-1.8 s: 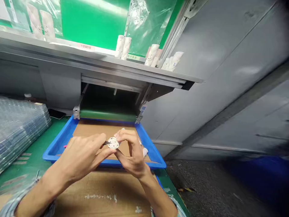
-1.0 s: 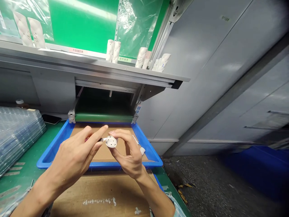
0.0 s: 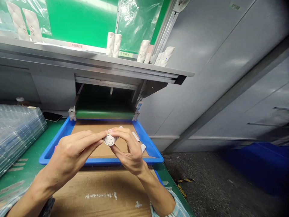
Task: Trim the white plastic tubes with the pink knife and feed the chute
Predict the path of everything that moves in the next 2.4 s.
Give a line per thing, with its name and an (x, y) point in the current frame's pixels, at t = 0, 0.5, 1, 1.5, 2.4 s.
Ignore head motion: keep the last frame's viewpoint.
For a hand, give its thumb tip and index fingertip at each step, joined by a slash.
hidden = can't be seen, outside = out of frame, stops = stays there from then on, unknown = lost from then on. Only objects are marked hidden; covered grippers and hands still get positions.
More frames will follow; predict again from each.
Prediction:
white plastic tube: (110, 140) (110, 142) (107, 146) (107, 147) (111, 141)
left hand: (99, 143)/(109, 134) (101, 141)/(106, 135) (101, 140)/(103, 143) (96, 142)/(102, 145) (102, 143)/(105, 131)
right hand: (111, 141)/(109, 134) (109, 144)/(110, 135) (108, 147)/(106, 141) (108, 147)/(106, 143) (108, 145)/(112, 135)

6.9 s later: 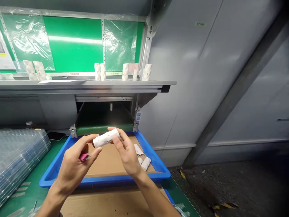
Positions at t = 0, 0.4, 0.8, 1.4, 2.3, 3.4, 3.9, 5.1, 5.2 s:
pink knife: (84, 157) (75, 153) (80, 157) (80, 159) (78, 160) (80, 161) (81, 150) (73, 157) (73, 159)
white plastic tube: (106, 138) (101, 141) (104, 144) (105, 146) (101, 148) (102, 149) (109, 143) (107, 148) (107, 149)
left hand: (100, 147)/(99, 138) (91, 143)/(92, 133) (97, 151)/(99, 141) (96, 151)/(99, 143) (94, 153)/(100, 141) (96, 153)/(101, 142) (86, 145)/(87, 143) (97, 152)/(96, 138) (98, 153)/(97, 139)
right hand: (113, 137)/(108, 129) (102, 148)/(102, 140) (98, 152)/(101, 144) (101, 151)/(104, 142) (110, 148)/(100, 140) (107, 152)/(101, 143) (106, 148)/(106, 139) (103, 152)/(102, 144) (103, 153)/(101, 145)

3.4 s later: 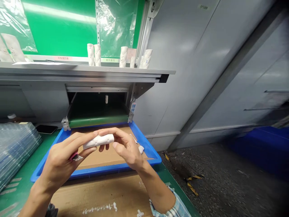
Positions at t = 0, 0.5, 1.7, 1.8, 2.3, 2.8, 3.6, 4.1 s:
pink knife: (75, 157) (75, 144) (67, 153) (67, 154) (68, 156) (66, 158) (82, 153) (78, 153)
white plastic tube: (98, 141) (104, 136) (101, 140) (102, 142) (101, 144) stops
left hand: (93, 147)/(98, 135) (82, 139)/(82, 137) (94, 145)/(92, 131) (95, 147)/(93, 132) (96, 149)/(95, 136) (95, 151)/(94, 134) (96, 149)/(99, 142) (88, 145)/(96, 142)
right hand: (106, 146)/(98, 136) (104, 141)/(103, 132) (101, 145)/(99, 137) (100, 146)/(99, 138) (100, 149)/(96, 141) (98, 151)/(96, 142) stops

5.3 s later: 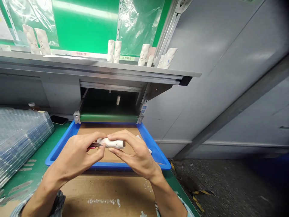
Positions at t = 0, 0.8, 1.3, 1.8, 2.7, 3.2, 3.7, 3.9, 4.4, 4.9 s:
pink knife: (93, 146) (88, 145) (89, 144) (96, 148) (84, 145) (85, 145) (97, 144) (95, 144) (84, 145) (83, 147)
white plastic tube: (112, 143) (110, 137) (110, 137) (107, 141) (110, 143) (111, 142) (111, 140) (109, 140) (111, 144) (112, 144)
left hand: (102, 144)/(108, 141) (105, 142)/(106, 134) (105, 141)/(106, 133) (109, 143)/(104, 138) (110, 144)/(98, 146) (108, 146)/(98, 149) (109, 145)/(105, 144) (108, 144)/(108, 133) (113, 147)/(100, 144) (113, 149)/(99, 150)
right hand: (110, 149)/(108, 140) (112, 144)/(112, 126) (113, 143)/(113, 126) (106, 149)/(106, 136) (112, 146)/(106, 136) (112, 145)/(108, 136) (113, 144)/(109, 134) (111, 148)/(107, 131) (111, 150)/(103, 136) (111, 151)/(104, 137)

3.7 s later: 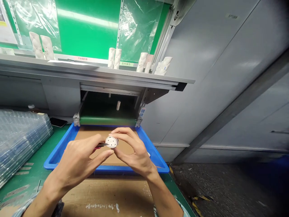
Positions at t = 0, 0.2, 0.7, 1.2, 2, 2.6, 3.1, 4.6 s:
pink knife: (98, 146) (96, 146) (85, 147) (84, 149) (100, 148) (102, 139) (104, 143) (100, 144)
left hand: (109, 147)/(105, 146) (109, 146)/(108, 136) (114, 149)/(100, 146) (113, 151)/(99, 152) (109, 148)/(105, 150) (100, 142)/(109, 132) (103, 146)/(112, 135) (104, 146)/(105, 140)
right hand: (113, 146)/(109, 137) (111, 150)/(107, 134) (111, 153)/(104, 139) (111, 153)/(104, 139) (111, 150)/(105, 135) (110, 147)/(112, 136) (112, 146)/(112, 136) (112, 142)/(111, 136)

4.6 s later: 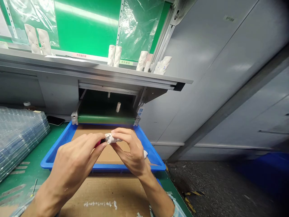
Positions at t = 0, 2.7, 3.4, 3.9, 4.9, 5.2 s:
pink knife: (99, 143) (70, 132) (79, 142) (83, 141) (87, 149) (87, 148)
white plastic tube: (118, 107) (119, 108) (107, 135) (110, 133) (115, 137) (114, 136)
left hand: (103, 145)/(105, 139) (75, 132)/(79, 115) (95, 137)/(96, 129) (100, 138)/(98, 131) (101, 143)/(108, 131) (100, 142)/(106, 130)
right hand: (111, 140)/(111, 134) (113, 106)/(115, 104) (108, 142)/(107, 131) (112, 140)/(107, 129) (129, 129)/(112, 135) (125, 137)/(112, 132)

